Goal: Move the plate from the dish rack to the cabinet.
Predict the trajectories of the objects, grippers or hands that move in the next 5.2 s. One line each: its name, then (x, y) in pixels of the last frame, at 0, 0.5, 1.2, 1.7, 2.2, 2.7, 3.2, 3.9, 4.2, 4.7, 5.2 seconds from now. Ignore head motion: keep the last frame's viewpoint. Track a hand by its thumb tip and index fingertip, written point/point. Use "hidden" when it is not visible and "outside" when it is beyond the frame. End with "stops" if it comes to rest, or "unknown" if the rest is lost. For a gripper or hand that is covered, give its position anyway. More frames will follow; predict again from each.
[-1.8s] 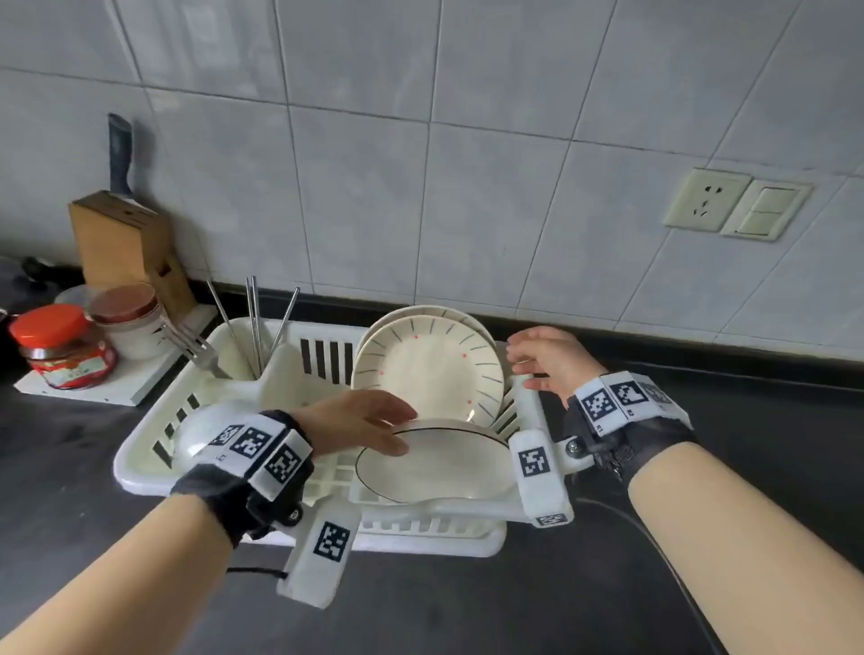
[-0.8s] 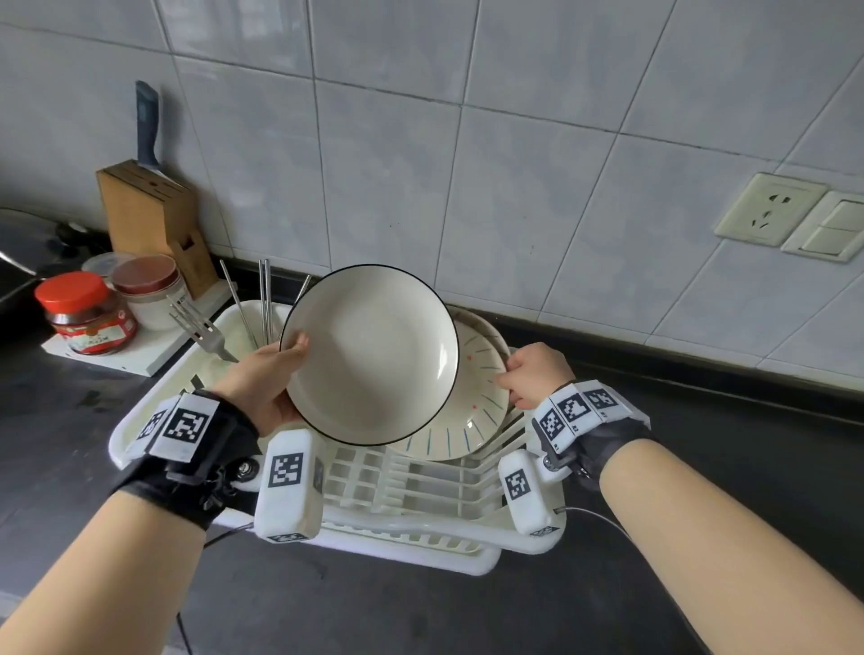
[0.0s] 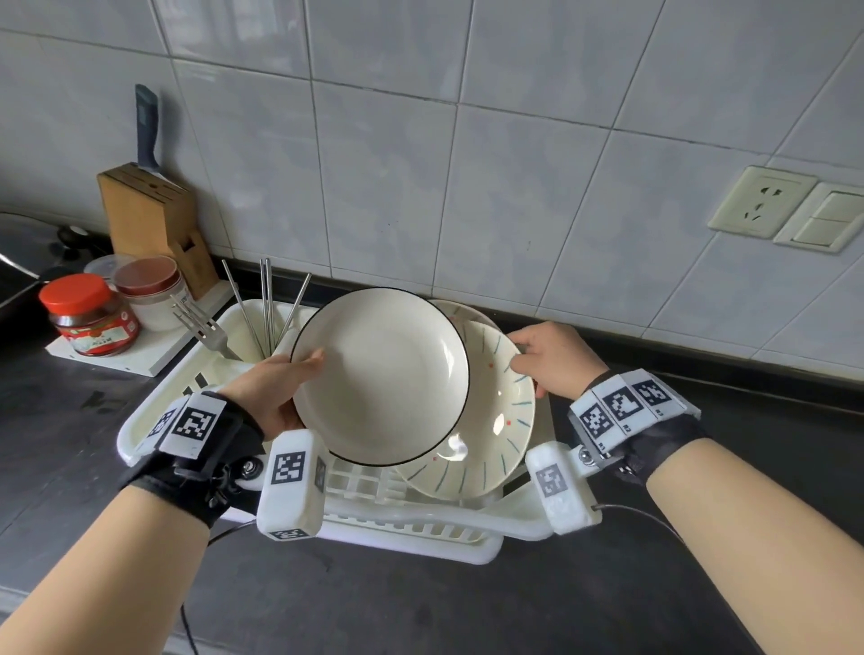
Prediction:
white plate with black rim: (379, 375) (399, 370) (382, 368) (324, 343) (330, 327) (364, 316) (405, 343) (573, 422) (822, 583) outside outside
cream plate with striped rim: (466, 405) (464, 395) (394, 393) (337, 365) (342, 350) (377, 340) (416, 368) (603, 460) outside outside outside
cream plate with striped rim: (462, 311) (462, 311) (462, 311) (443, 358) (444, 361) (478, 333) (468, 377) (688, 514) outside outside outside
left hand: (325, 352)/(327, 361) (345, 352)/(350, 343) (326, 375)/(341, 377) (267, 369)/(289, 342) (273, 356)/(292, 328) (301, 340)/(324, 315) (347, 343)/(352, 343) (507, 420)/(527, 358) (736, 570)/(733, 519) outside outside
right hand: (517, 363)/(493, 366) (520, 362)/(499, 357) (480, 364)/(464, 363) (475, 341)/(478, 317) (477, 316)/(479, 327) (524, 296)/(522, 331) (521, 339)/(510, 366) (682, 435)/(631, 438) outside/(854, 593) outside outside

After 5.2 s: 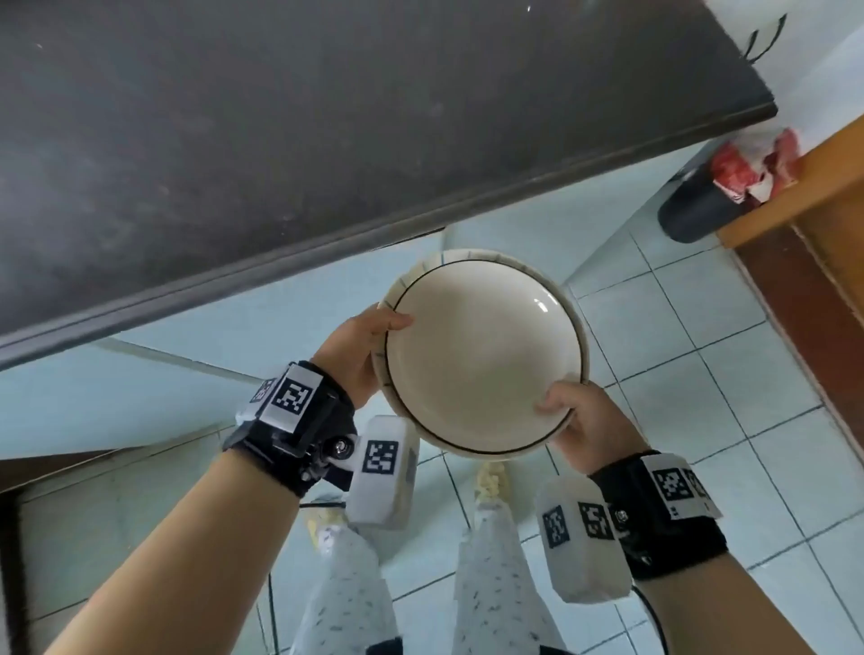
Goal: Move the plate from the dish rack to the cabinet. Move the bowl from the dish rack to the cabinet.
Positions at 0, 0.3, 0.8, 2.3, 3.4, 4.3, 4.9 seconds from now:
white plate with black rim: (483, 355) (572, 341) (564, 364) (344, 485) (307, 244) (294, 255) (231, 303)
cream plate with striped rim: (481, 352) (561, 349) (556, 371) (355, 469) (313, 240) (301, 252) (235, 309)
cream plate with striped rim: (481, 355) (561, 352) (557, 373) (356, 476) (314, 246) (302, 255) (237, 313)
pale blue cabinet door: (283, 331) (283, 331) (301, 332) (174, 488) (138, 426) stops
left hand: (409, 322)/(433, 314) (450, 298)/(443, 284) (439, 331)/(441, 309) (104, 605)/outside (274, 357)/(242, 301) (275, 344)/(251, 296) (243, 403)/(246, 393)
right hand: (541, 403)/(542, 404) (638, 404)/(610, 399) (625, 412)/(608, 413) (414, 499)/(392, 483) (344, 272)/(344, 281) (322, 287)/(342, 266) (223, 389)/(200, 392)

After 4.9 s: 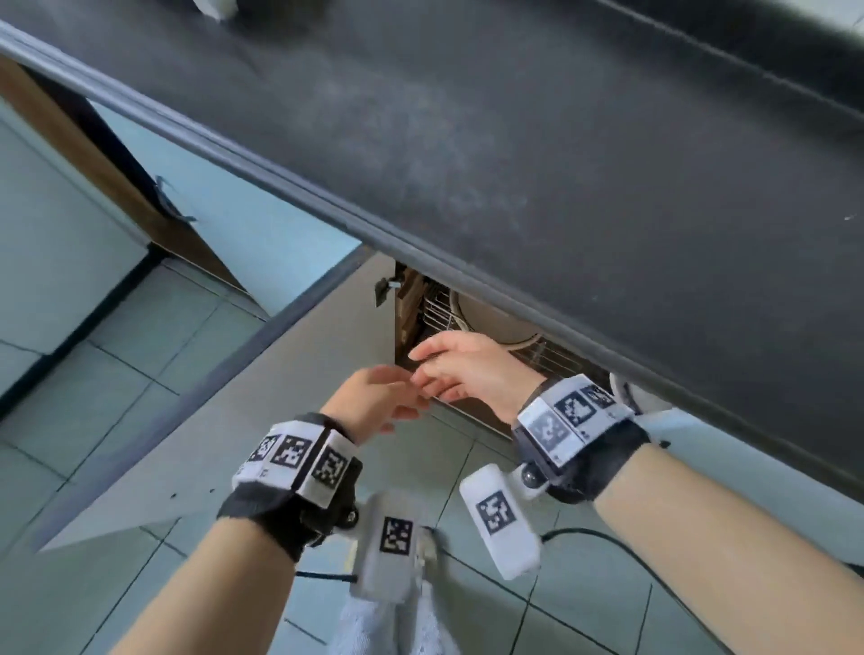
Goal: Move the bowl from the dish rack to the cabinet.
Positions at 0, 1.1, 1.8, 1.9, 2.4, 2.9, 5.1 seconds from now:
small white bowl: hidden outside outside outside outside outside (574, 349)
left hand: (423, 393)/(433, 390) outside outside outside outside outside (450, 388)/(463, 367)
right hand: (424, 370)/(407, 355) outside outside outside outside outside (534, 373)/(526, 375)

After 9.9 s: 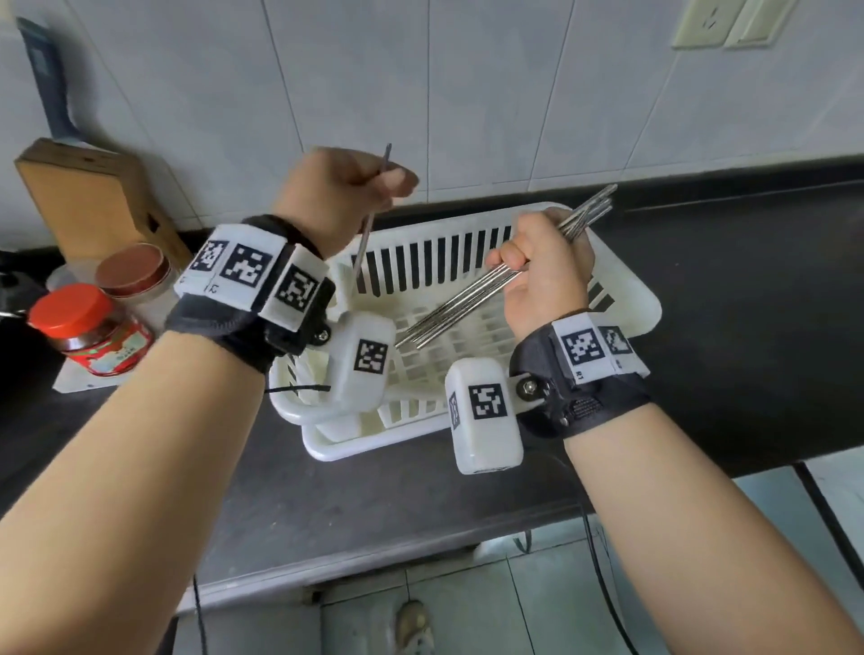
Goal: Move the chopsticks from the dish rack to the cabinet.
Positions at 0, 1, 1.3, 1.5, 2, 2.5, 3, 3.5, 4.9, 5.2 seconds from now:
bunch of metal chopsticks and fork: (506, 270) outside outside outside outside (851, 517) (788, 450) hidden hidden hidden
single metal chopstick: (373, 212) outside outside outside hidden hidden hidden hidden hidden hidden
pale blue cabinet door: (751, 550) (751, 550) (751, 550) (751, 550) (751, 550) (751, 550) (751, 550) (751, 550) (714, 570) (751, 572)
left hand: (401, 167)/(416, 171) outside outside outside outside (855, 525)/outside (787, 459)/(814, 458) (785, 447)/(797, 447) outside outside
right hand: (512, 229)/(540, 225) outside outside outside outside (853, 487)/(857, 493) (857, 511)/(835, 513) (848, 496)/(826, 496) outside outside

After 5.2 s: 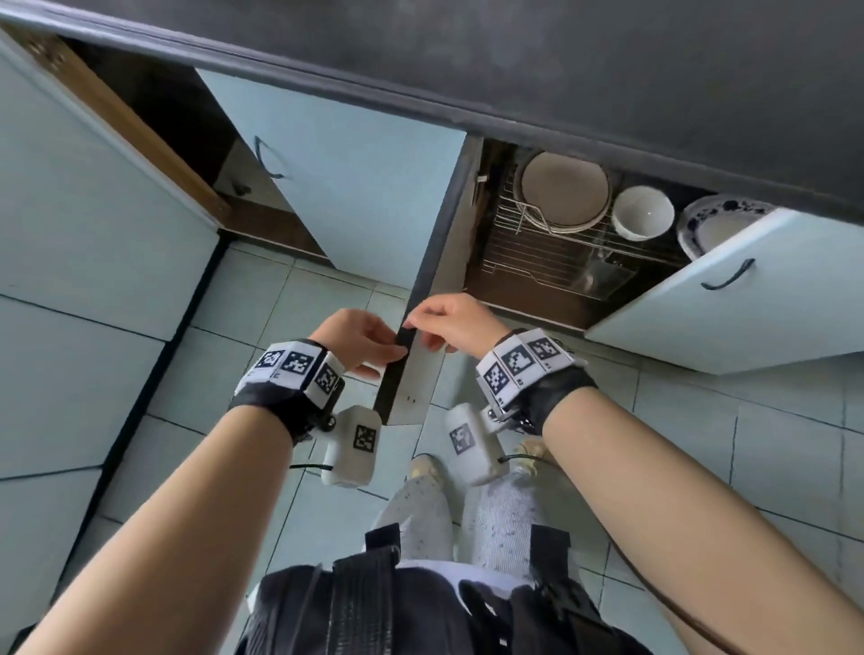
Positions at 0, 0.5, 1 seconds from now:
pale blue cabinet door: (435, 277) (505, 284) (523, 244)
left hand: (404, 352)/(398, 349) (621, 337)/(593, 353) (715, 243)/(689, 228)
right hand: (412, 314)/(404, 325) (618, 306)/(615, 333) (741, 265)/(734, 242)

